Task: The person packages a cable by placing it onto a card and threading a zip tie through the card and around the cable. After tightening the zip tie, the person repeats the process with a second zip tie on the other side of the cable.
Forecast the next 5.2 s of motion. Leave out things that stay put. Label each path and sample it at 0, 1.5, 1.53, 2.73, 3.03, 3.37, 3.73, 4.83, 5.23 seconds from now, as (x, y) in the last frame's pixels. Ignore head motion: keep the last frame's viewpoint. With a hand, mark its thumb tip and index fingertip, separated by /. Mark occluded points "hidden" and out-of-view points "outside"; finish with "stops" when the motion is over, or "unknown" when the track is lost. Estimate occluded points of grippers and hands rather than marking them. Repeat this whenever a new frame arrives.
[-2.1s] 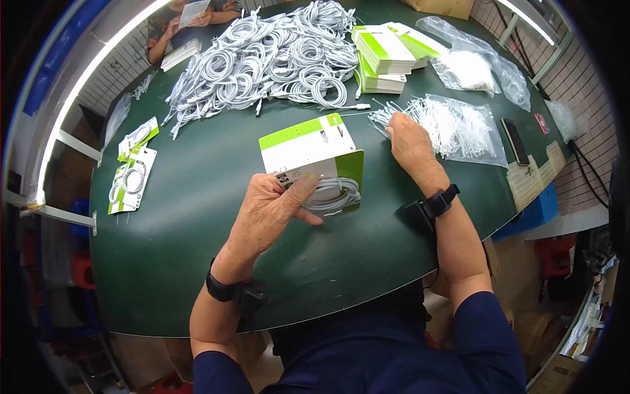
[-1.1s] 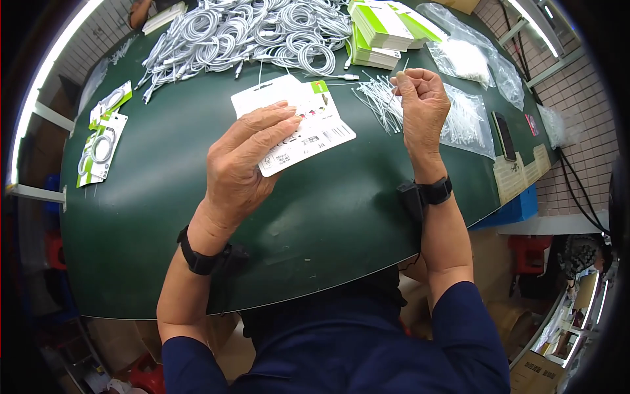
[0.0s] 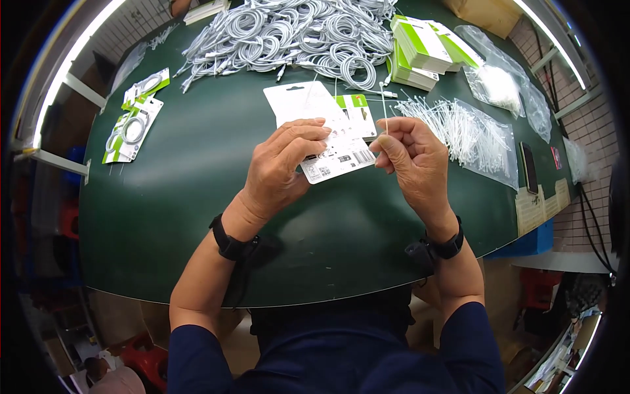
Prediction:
green and white card with coiled cable attached: (320, 131) (330, 140) (329, 140) (328, 136) (342, 188) (390, 204) (345, 184) (342, 185) (348, 171)
white zip tie: (385, 116) (395, 149) (394, 150) (386, 180) (401, 179) (404, 171) (349, 174) (353, 161) (354, 157)
left hand: (331, 159)/(319, 149) (333, 168)/(329, 162) (333, 167)/(329, 162) (346, 174)/(338, 166) (353, 197)/(351, 192) (379, 211)/(379, 201) (334, 142)/(343, 131) (324, 136)/(334, 131) (345, 159)/(347, 141)
right hand: (382, 136)/(378, 129) (375, 155)/(375, 146) (374, 156)/(374, 147) (364, 170)/(365, 165) (374, 191)/(374, 183) (386, 199)/(381, 194) (400, 142)/(398, 127) (344, 167)/(346, 160) (355, 159)/(363, 154)

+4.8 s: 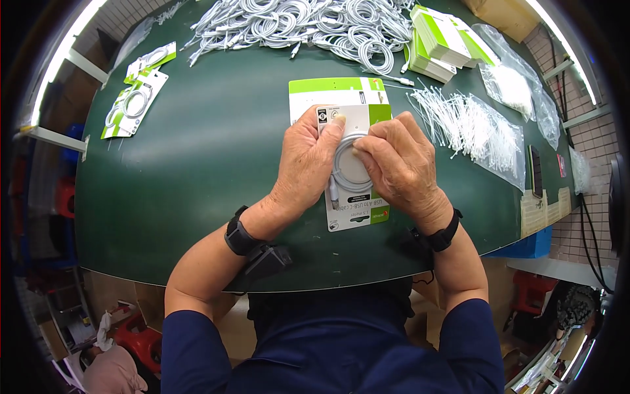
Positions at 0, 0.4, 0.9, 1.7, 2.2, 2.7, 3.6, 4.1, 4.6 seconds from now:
green and white card with coiled cable attached: (355, 169) (364, 155) (356, 148) (355, 149) (356, 148) (288, 152) (298, 147) (389, 164) (386, 164)
left hand: (341, 117)/(351, 113) (363, 142)/(364, 125) (347, 127)/(352, 112) (347, 128)/(352, 113) (342, 130)/(345, 107) (286, 113)/(292, 99) (292, 105)/(295, 88) (404, 103)/(414, 93) (401, 111)/(405, 97)
right hand: (359, 151)/(363, 144) (372, 143)/(382, 139) (363, 179)/(372, 175) (376, 194)/(382, 188) (364, 168)/(372, 165) (310, 136)/(308, 133) (302, 110)/(302, 103) (413, 115)/(414, 112) (449, 153)/(459, 156)

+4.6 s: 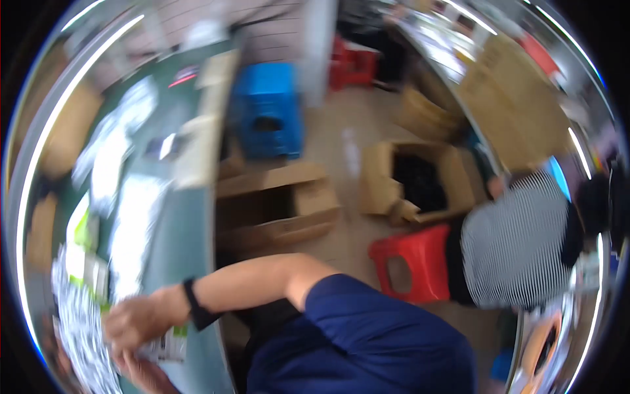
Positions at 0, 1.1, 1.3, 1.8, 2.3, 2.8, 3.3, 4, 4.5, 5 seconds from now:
green and white card with coiled cable attached: (162, 347) (141, 373) (142, 373) (142, 372) (144, 369) (145, 366) (149, 365) (151, 364) (156, 364) (159, 366)
white zip tie: hidden (133, 374) (134, 373) (135, 370) (137, 369) (137, 365) (140, 363) (150, 354) (153, 350) hidden
left hand: (127, 345)/(120, 336) (132, 373)/(121, 363) stops
right hand: (129, 351)/(126, 347) (131, 367)/(124, 369) (131, 366)/(125, 369) (130, 360)/(123, 365) (130, 358)/(125, 364) (130, 354)/(124, 361) (137, 355)/(129, 361) (131, 347)/(136, 345) (134, 349)/(138, 341) (135, 344)/(135, 336)

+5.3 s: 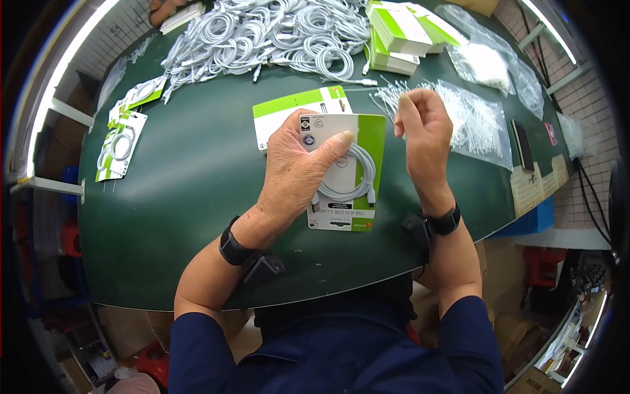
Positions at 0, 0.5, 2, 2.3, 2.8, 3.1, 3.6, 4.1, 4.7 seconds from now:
green and white card with coiled cable attached: (343, 172) (341, 152) (342, 139) (345, 141) (353, 140) (351, 141) (342, 153) (324, 154) (331, 164)
left hand: (348, 137)/(338, 124) (343, 135)/(328, 109) (344, 168)/(348, 159) (350, 172)/(359, 157) (353, 165)/(353, 145) (324, 138)/(321, 124) (325, 149)/(328, 137) (314, 146)/(315, 132) (319, 149)/(320, 144)
right hand: (384, 105)/(391, 107) (354, 136)/(361, 119) (357, 122)/(365, 113) (356, 125)/(362, 119) (363, 123)/(365, 113) (367, 123)/(369, 109) (356, 130)/(358, 116) (339, 147)/(336, 128) (354, 152)/(347, 138)

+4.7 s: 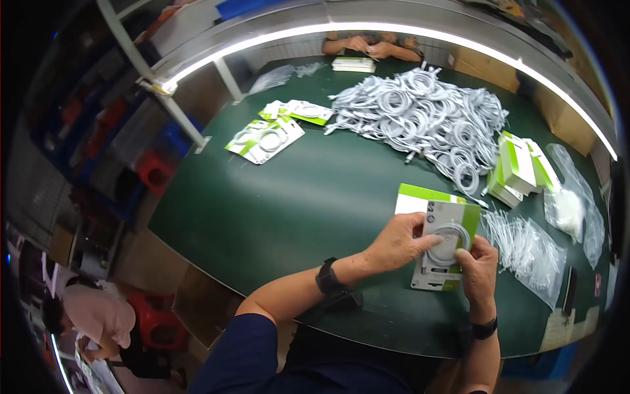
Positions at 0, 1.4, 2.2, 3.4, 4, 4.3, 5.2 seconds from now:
green and white card with coiled cable attached: (445, 245) (273, 143) stops
coiled white USB cable: (467, 178) (463, 172) (471, 208) (418, 256) (406, 262) (407, 259) (454, 237)
left hand: (433, 233)/(434, 229) (437, 177)/(447, 178) (438, 223)/(452, 221) (410, 242)/(416, 231) (401, 254)/(407, 252) (401, 251)/(410, 234) (442, 265)/(463, 242)
right hand: (454, 245)/(452, 233) (419, 248)/(421, 243) (478, 221)/(458, 214) (434, 245)/(419, 253) (409, 272)/(401, 284) (412, 264)/(404, 275) (459, 234)/(449, 219)

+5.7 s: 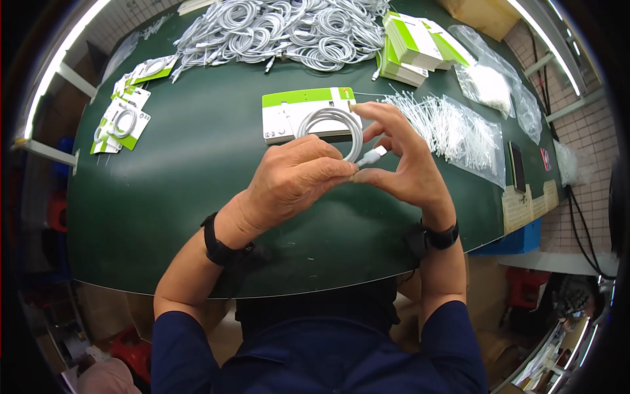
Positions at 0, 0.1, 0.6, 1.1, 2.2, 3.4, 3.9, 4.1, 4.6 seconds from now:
coiled white USB cable: (330, 136) (330, 138) (326, 150) (327, 155) (375, 99) (321, 136) (315, 150) (320, 142) (314, 144)
green and white packaging card: (309, 112) (309, 112) (309, 112) (309, 112) (312, 110) (294, 177) (309, 159) (310, 151) (305, 151)
left hand: (341, 178)/(350, 168) (338, 181)/(348, 174) (322, 188)/(336, 182) (313, 191)/(328, 187) (296, 125)/(300, 90) (292, 178)/(307, 181) (299, 177)/(315, 168) (303, 171)/(319, 160) (313, 153)/(313, 145)
right hand: (357, 159)/(355, 115) (355, 163)/(352, 132) (348, 174)/(338, 165) (346, 186)/(341, 170) (372, 127)/(372, 114) (327, 167)/(325, 158) (329, 180)/(325, 170) (330, 173)/(326, 162) (321, 182)/(318, 168)

